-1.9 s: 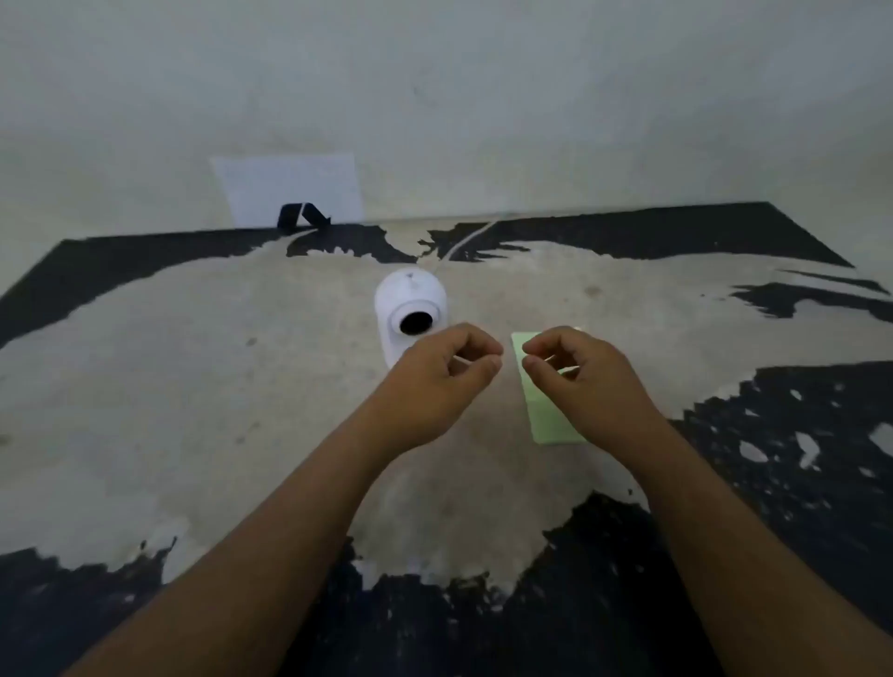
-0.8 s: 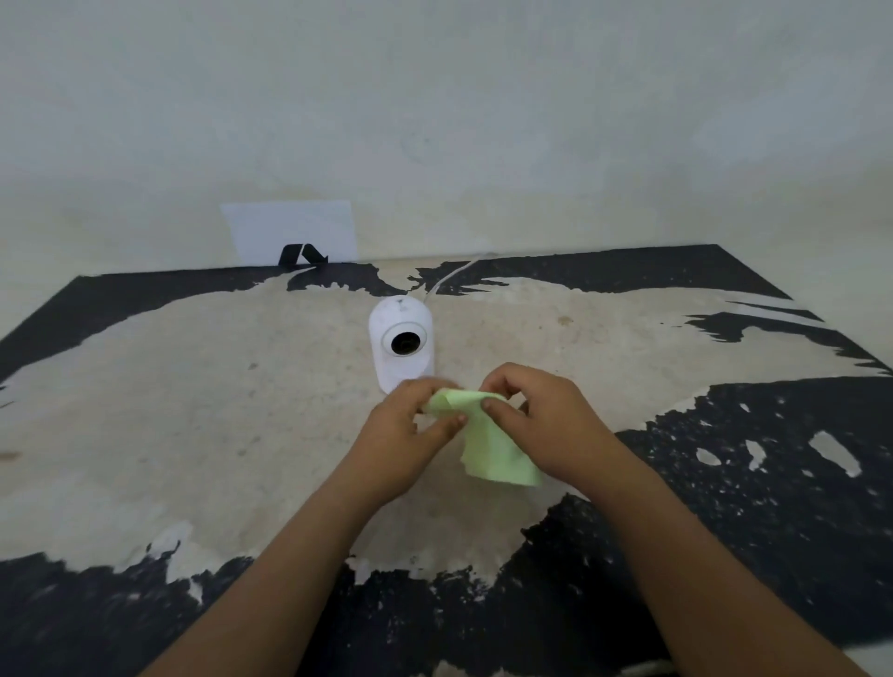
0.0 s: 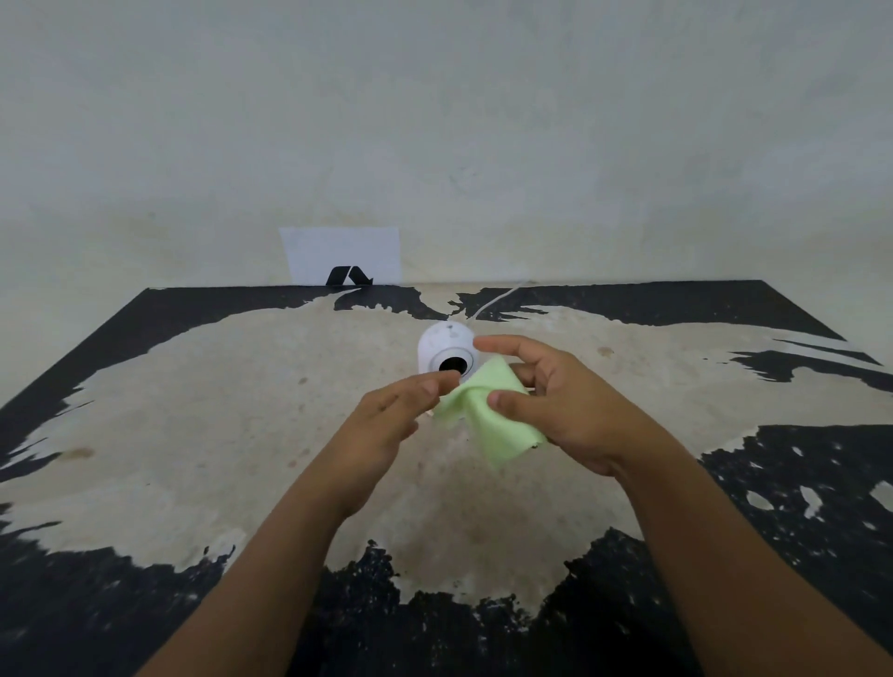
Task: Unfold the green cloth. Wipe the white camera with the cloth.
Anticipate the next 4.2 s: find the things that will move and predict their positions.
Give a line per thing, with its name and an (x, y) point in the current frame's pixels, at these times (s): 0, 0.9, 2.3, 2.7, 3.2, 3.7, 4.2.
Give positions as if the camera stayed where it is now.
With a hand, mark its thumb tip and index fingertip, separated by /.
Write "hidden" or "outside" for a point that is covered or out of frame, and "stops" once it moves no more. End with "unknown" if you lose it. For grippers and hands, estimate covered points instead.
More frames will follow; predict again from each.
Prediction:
light green cloth: (491, 408) (478, 394) (492, 356) (480, 319) (443, 334) (436, 312) (443, 331)
left hand: (444, 385)/(471, 377) (454, 374)/(423, 336) (457, 344)/(457, 350) (462, 401)/(419, 335) (457, 410)/(427, 355) (453, 411)/(428, 357) (457, 400)/(437, 373)
right hand: (487, 398)/(469, 347) (488, 363)/(477, 337) (490, 351)/(480, 337) (488, 329)/(473, 307) (444, 353)/(435, 320) (442, 310)/(447, 343) (426, 364)/(440, 320)

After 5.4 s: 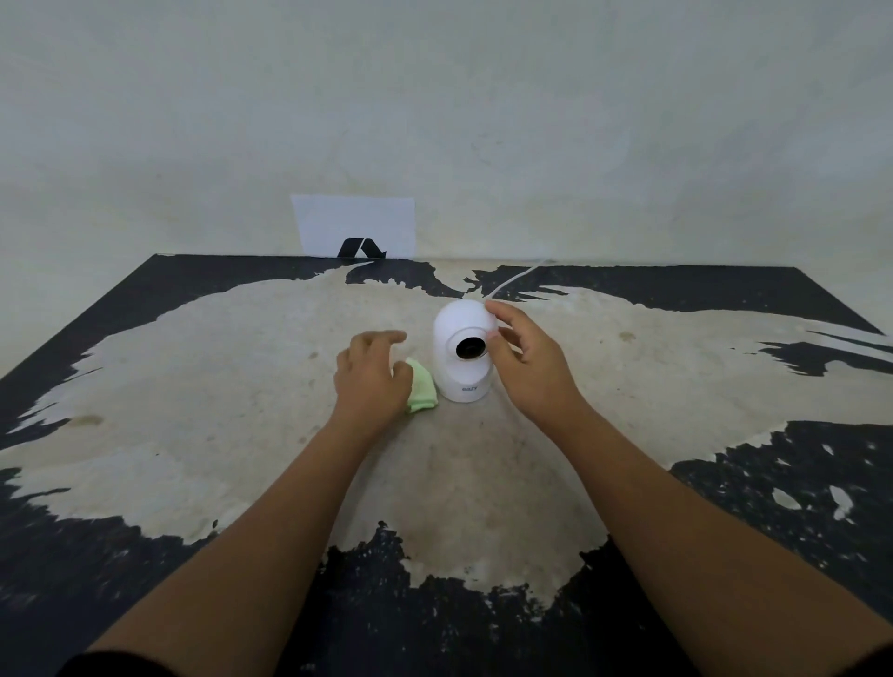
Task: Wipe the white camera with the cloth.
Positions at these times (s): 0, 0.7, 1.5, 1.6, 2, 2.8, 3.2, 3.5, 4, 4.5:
light green cloth: (420, 387) (406, 305) (457, 302) (454, 304) (438, 377) (499, 324) (493, 360) (476, 347) (456, 365) (487, 355)
left hand: (405, 368)/(404, 345) (407, 314)/(407, 314) (450, 326)/(445, 293) (448, 327)/(446, 299) (428, 358)/(436, 387) (463, 321)/(466, 293) (452, 317)/(463, 292) stops
right hand: (490, 335)/(485, 307) (489, 329)/(483, 301) (500, 338)/(490, 298) (500, 337)/(490, 298) (494, 337)/(491, 301) (516, 325)/(508, 308) (503, 363)/(498, 361) (494, 346)/(489, 333) (470, 373)/(458, 361) (506, 353)/(498, 342)

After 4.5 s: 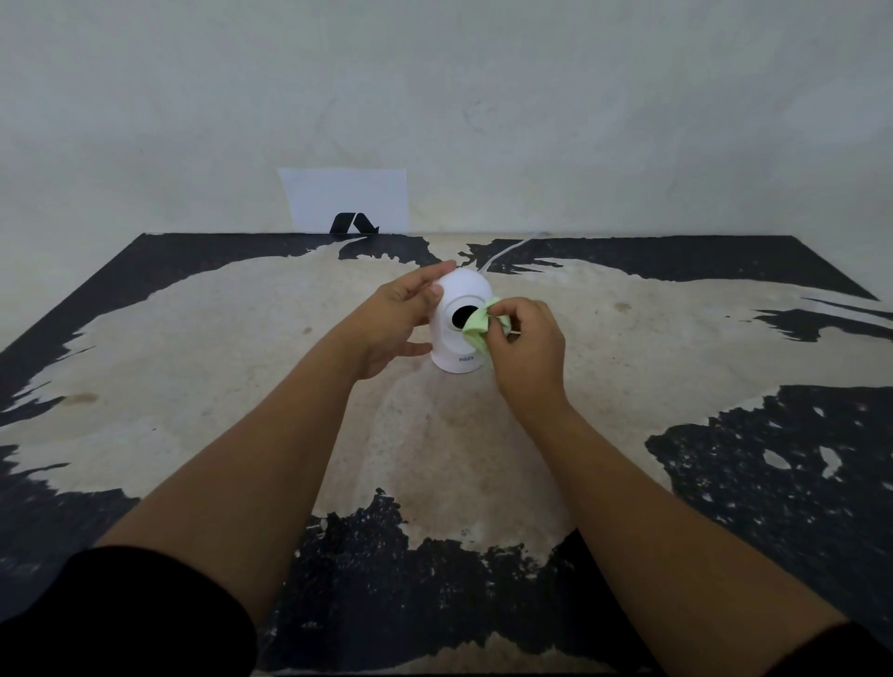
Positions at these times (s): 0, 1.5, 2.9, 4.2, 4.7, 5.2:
light green cloth: (481, 325) (451, 382) (478, 364) hidden (457, 276) (510, 345)
left hand: (441, 287)/(456, 266) (441, 378)/(446, 370) (432, 327)/(436, 350) (421, 316)/(419, 307) (431, 339)/(431, 325) (487, 371)/(480, 368)
right hand: (500, 322)/(492, 311) (477, 355)/(470, 353) (496, 366)/(489, 359) (443, 285)/(421, 276) (473, 275)/(455, 262) (540, 332)/(526, 335)

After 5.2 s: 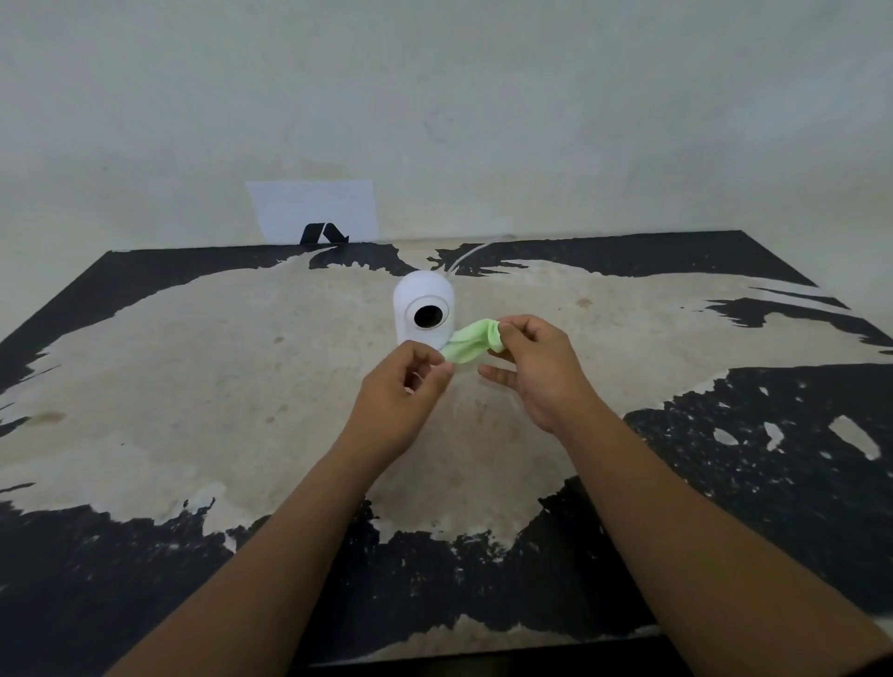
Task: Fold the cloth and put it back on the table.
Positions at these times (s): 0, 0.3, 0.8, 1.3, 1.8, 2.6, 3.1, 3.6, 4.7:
light green cloth: (472, 342) (506, 365) (545, 389) (568, 400) (569, 391) (577, 398) (583, 367) (558, 373) (575, 405)
left hand: (450, 368)/(444, 365) (494, 372)/(483, 346) (520, 359)/(536, 371) (568, 384)/(577, 372) (558, 352)/(554, 346) (543, 393)/(549, 376) (554, 337)/(565, 339) (558, 294)/(551, 323) (568, 418)/(551, 377)
right hand: (501, 329)/(488, 332) (530, 346)/(513, 355) (569, 375)/(564, 381) (589, 371)/(577, 369) (605, 387)/(601, 367) (604, 397)/(596, 400) (601, 352)/(587, 326) (582, 346)/(591, 329) (570, 366)/(573, 346)

